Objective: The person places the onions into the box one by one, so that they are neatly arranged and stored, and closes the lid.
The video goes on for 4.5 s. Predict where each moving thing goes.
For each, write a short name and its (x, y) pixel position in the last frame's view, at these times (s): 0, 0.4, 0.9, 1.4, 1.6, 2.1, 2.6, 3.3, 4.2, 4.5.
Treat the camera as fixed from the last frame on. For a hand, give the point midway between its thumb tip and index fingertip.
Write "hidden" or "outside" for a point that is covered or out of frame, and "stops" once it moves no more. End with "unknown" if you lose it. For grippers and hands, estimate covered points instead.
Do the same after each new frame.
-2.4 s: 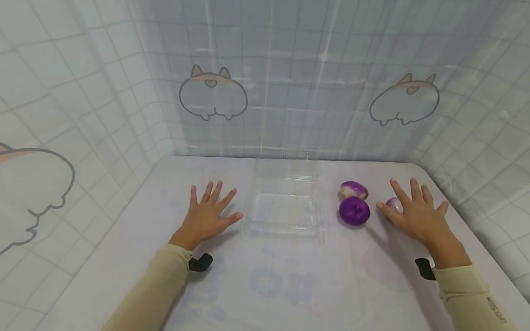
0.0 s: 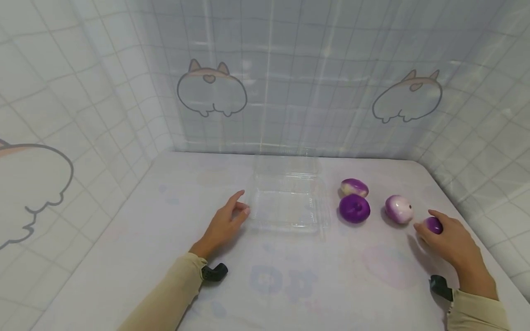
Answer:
cream and purple onion: (431, 227) (429, 227) (425, 223) (420, 219) (418, 218) (420, 216) (424, 211) (392, 206) (357, 192) (354, 192)
right hand: (420, 220) (421, 218) (427, 211) (426, 209) (426, 209) (425, 205) (430, 203) (395, 198) (359, 185) (353, 185)

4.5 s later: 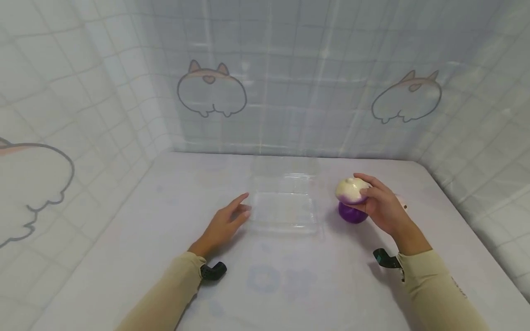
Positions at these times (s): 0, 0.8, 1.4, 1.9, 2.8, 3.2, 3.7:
cream and purple onion: (353, 191) (332, 185) (318, 183) (309, 180) (290, 180) (280, 185) hidden
right hand: (352, 184) (331, 178) (314, 177) (304, 175) (284, 177) (274, 183) unknown

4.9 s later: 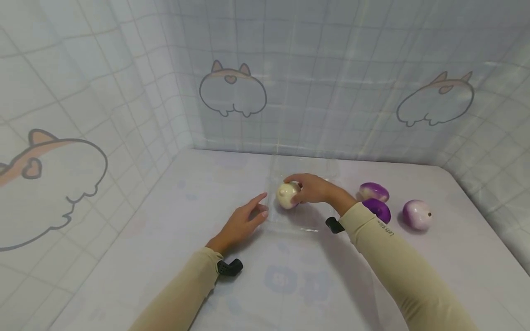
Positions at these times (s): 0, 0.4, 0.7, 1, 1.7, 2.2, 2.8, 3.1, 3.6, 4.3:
right hand: (281, 192) (279, 191) (280, 188) (283, 189) (282, 190) (282, 190) (283, 189) (285, 188) (302, 181) unknown

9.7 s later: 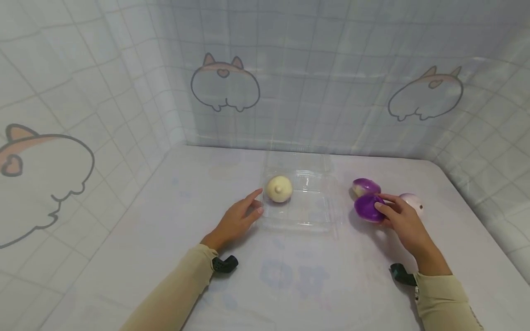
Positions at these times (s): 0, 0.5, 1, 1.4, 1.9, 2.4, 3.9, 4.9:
deep purple onion: (370, 208) (372, 205) (374, 202) (378, 198) (377, 196) (367, 197) (336, 188) hidden
right hand: (373, 201) (377, 195) (375, 190) (384, 187) (380, 185) (370, 188) (333, 177) unknown

